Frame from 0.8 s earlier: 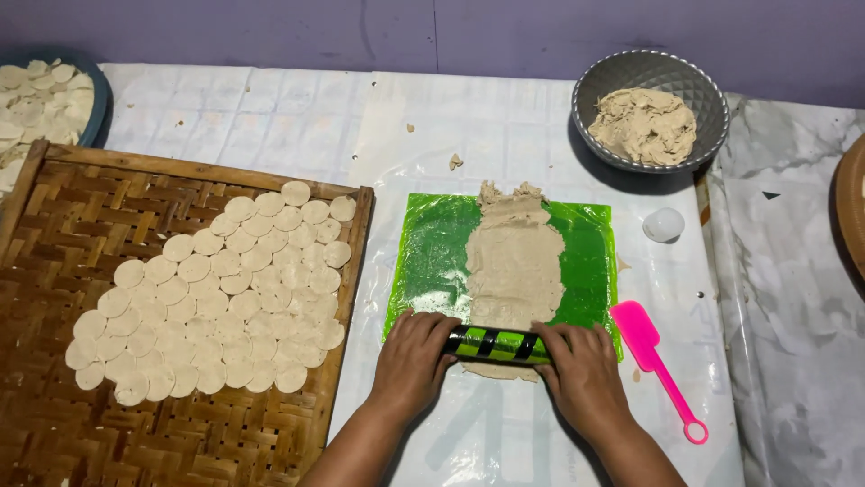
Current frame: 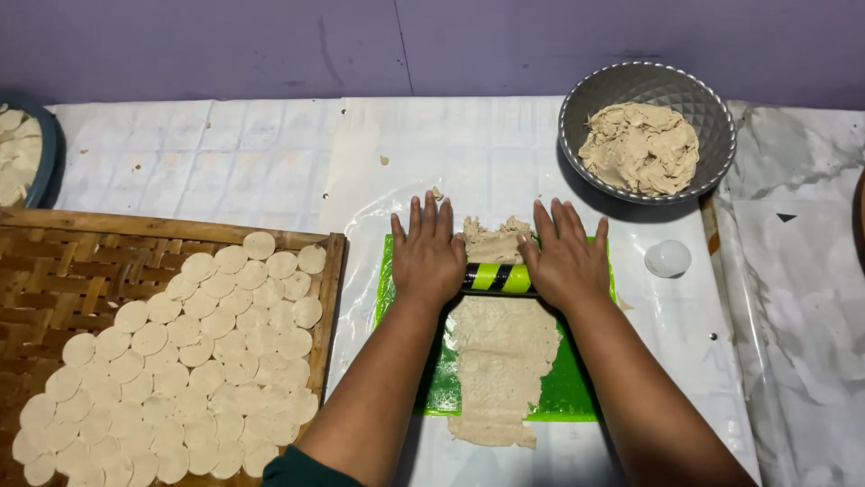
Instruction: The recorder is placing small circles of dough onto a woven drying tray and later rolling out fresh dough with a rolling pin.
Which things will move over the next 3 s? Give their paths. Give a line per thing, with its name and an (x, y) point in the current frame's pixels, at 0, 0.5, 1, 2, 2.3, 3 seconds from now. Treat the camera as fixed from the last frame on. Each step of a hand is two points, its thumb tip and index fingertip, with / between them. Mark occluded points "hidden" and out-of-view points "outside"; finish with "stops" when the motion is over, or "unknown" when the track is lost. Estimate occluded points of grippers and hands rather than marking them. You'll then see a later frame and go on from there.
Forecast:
green and black striped rolling pin: (496, 277) (499, 266) (497, 248) (495, 271) (491, 246) (493, 253)
left hand: (459, 236)/(443, 200) (461, 213)/(435, 182) (458, 237)/(445, 201) (476, 284)/(460, 241) (464, 219)/(453, 198) (456, 243)/(441, 209)
right hand: (522, 237)/(540, 202) (533, 238)/(542, 234) (534, 272)/(530, 231) (522, 297)/(530, 250) (516, 228)/(530, 198) (510, 259)/(539, 216)

